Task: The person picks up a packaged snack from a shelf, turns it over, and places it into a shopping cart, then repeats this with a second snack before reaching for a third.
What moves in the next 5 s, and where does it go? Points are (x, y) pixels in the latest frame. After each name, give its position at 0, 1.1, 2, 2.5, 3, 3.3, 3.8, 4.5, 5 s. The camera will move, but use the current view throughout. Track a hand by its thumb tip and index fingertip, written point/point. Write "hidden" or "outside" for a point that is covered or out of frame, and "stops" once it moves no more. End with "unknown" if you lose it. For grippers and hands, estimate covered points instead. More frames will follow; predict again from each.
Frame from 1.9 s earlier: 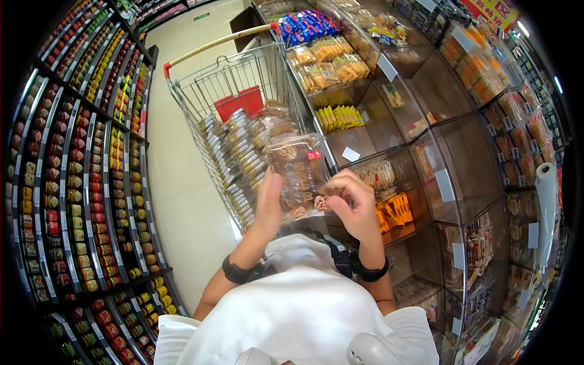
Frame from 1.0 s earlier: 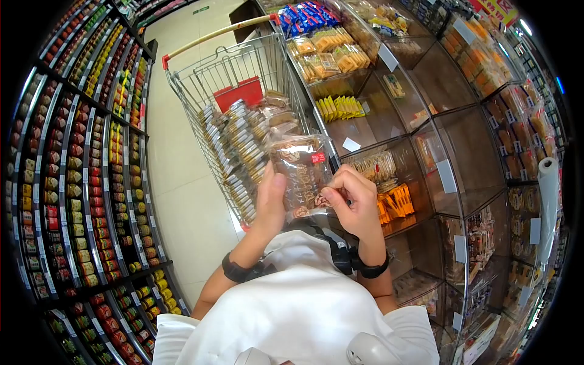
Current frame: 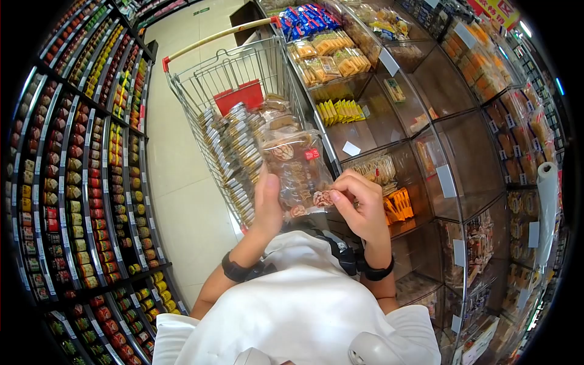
clear-wrapped brown walnut cake: (297, 176) (292, 175) (298, 175) (287, 168) (287, 167) (290, 168) (290, 166) stops
left hand: (266, 172)/(286, 157) (266, 175)/(281, 157) (271, 167)/(297, 166) (262, 163)/(289, 158) (261, 163)/(282, 156) (264, 163)/(285, 155) (266, 160)/(296, 156) (267, 161)/(291, 154) (257, 167)/(286, 150)
right hand: (334, 192)/(336, 193) (318, 204)/(324, 192) (322, 205)/(324, 209) (319, 206)/(322, 190) (317, 195)/(321, 190) (317, 196)/(321, 193) (316, 197)/(320, 192) (317, 191)/(321, 190) (317, 186)/(320, 183)

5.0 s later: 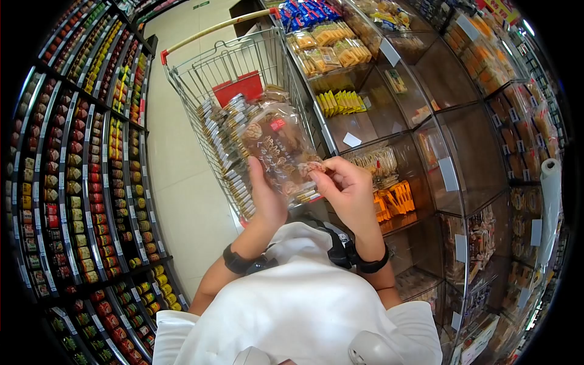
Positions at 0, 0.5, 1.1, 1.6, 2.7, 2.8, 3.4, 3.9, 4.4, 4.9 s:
clear-wrapped brown walnut cake: (283, 151) (332, 157) (333, 179) (337, 201) (327, 210) (326, 210) (318, 209) (317, 207) (314, 209) (315, 217)
clear-wrapped brown walnut cake: hidden (284, 162) (281, 162) (280, 166) (287, 160) (289, 162) (309, 158) (306, 155) stops
left hand: (251, 155)/(281, 139) (258, 151)/(268, 131) (256, 158)/(260, 137) (255, 159)/(258, 137) (270, 159)/(267, 134) (280, 161)/(278, 137) (312, 179)/(317, 169) (316, 185)/(311, 163) (318, 191)/(310, 161) (315, 184)/(312, 163)
right hand: (313, 175)/(316, 173) (356, 160)/(361, 154) (362, 175)/(358, 167) (363, 186)/(359, 183) (341, 183)/(342, 183) (339, 184)/(340, 184) (316, 190)/(320, 190) (315, 191)/(324, 190) (316, 200)/(325, 197) (316, 203)/(323, 202)

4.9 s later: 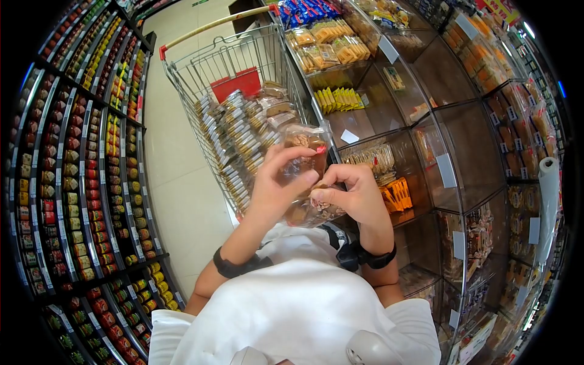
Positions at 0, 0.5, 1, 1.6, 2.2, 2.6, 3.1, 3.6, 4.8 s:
clear-wrapped brown walnut cake: (313, 209) (316, 208) (316, 202) (315, 201) (315, 195) (314, 197) (316, 200) (313, 201) (310, 199)
left hand: (314, 175)/(310, 155) (298, 164)/(304, 154) (293, 162)/(300, 151) (302, 169)/(309, 160) (307, 177)/(308, 168) (308, 182)/(304, 170) (309, 183)/(305, 174) (307, 182)/(303, 173) (306, 179)/(304, 177)
right hand: (314, 195)/(322, 193) (319, 187)/(325, 191) (324, 175)/(319, 178) (320, 183)/(319, 180) (321, 179)/(321, 173) (320, 178)/(320, 167) (322, 178)/(323, 175) stops

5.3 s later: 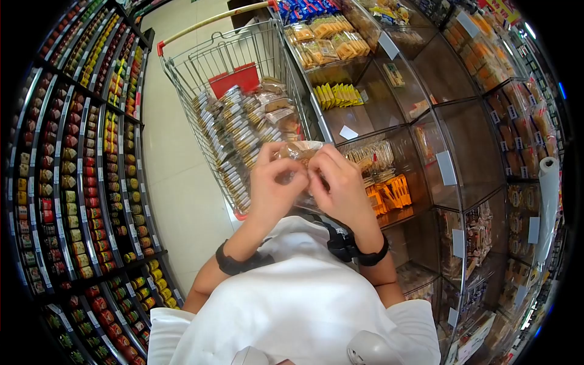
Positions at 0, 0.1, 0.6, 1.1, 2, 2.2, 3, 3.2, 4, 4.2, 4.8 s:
clear-wrapped brown walnut cake: (307, 195) (307, 195) (332, 183) (344, 173) (340, 171) (338, 171) (330, 167) (329, 167) (327, 162) stops
clear-wrapped brown walnut cake: (297, 151) (298, 152) (281, 148) (304, 156) (301, 151) (300, 150) (300, 144) (300, 143) (299, 138) (295, 137) (291, 135)
left hand: (302, 174)/(300, 169) (301, 173)/(300, 171) (284, 156)/(291, 144) (303, 174)/(320, 174) (314, 175)/(319, 163) (314, 172)/(317, 168) (297, 162)/(308, 166) (298, 162)/(309, 167) (298, 154)/(304, 158) (294, 154)/(298, 154) (285, 149)/(301, 148)
right hand: (314, 175)/(318, 170) (314, 174)/(318, 172) (346, 158)/(347, 155) (382, 137)/(376, 133) (381, 137)/(380, 138) (378, 137)/(374, 139) (372, 144)/(369, 146) (373, 144)/(369, 146) (361, 139)/(356, 136) (344, 159)/(340, 150) (350, 150)/(346, 153)

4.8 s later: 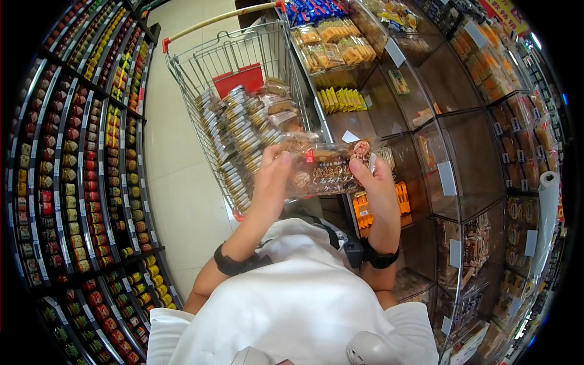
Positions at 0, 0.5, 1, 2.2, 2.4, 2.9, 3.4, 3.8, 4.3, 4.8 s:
clear-wrapped brown walnut cake: (329, 169) (329, 170) (326, 170) (329, 167) (328, 168) (325, 171) (338, 173) (328, 174) (322, 178) (323, 178)
clear-wrapped brown walnut cake: (294, 142) (291, 143) (288, 143) (291, 139) (288, 140) (286, 141) (288, 148) (288, 148) (285, 152) (282, 148)
left hand: (288, 156)/(304, 155) (304, 170)/(299, 156) (299, 169)/(293, 159) (299, 168)/(295, 159) (299, 166)/(294, 159) (297, 167)/(291, 158) (307, 182)/(296, 161) (302, 180)/(291, 171) (296, 178)/(292, 172) (297, 174)/(293, 165)
right hand: (352, 160)/(348, 162) (349, 165)/(345, 161) (341, 169)/(340, 161) (343, 173)/(342, 161) (341, 174)/(340, 161) (339, 178)/(339, 165) (351, 178)/(350, 166) (340, 186)/(347, 152) (333, 191)/(340, 159) (338, 188)/(344, 162)

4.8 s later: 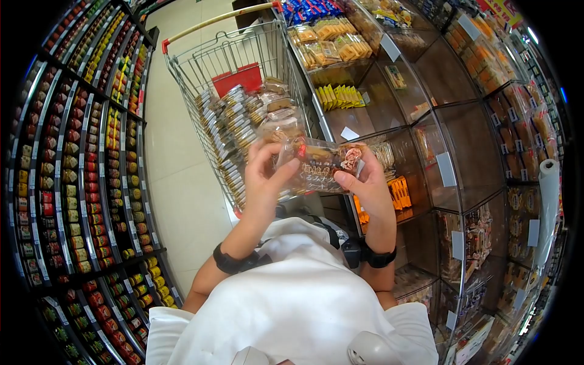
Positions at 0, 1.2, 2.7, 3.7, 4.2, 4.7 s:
clear-wrapped brown walnut cake: (320, 165) (379, 182) (251, 202) hidden hidden hidden
clear-wrapped brown walnut cake: (279, 136) (251, 117) (204, 230) (240, 170) (229, 182) (240, 192)
left hand: (295, 161)/(291, 153) (249, 122)/(248, 114) (204, 230)/(201, 226) (241, 186)/(224, 175) (228, 199)/(224, 189) (230, 199)/(229, 191)
right hand: (335, 174)/(341, 149) (391, 187)/(396, 179) (255, 198)/(257, 189) (252, 164)/(251, 161) (236, 164)/(240, 168) (248, 182)/(254, 177)

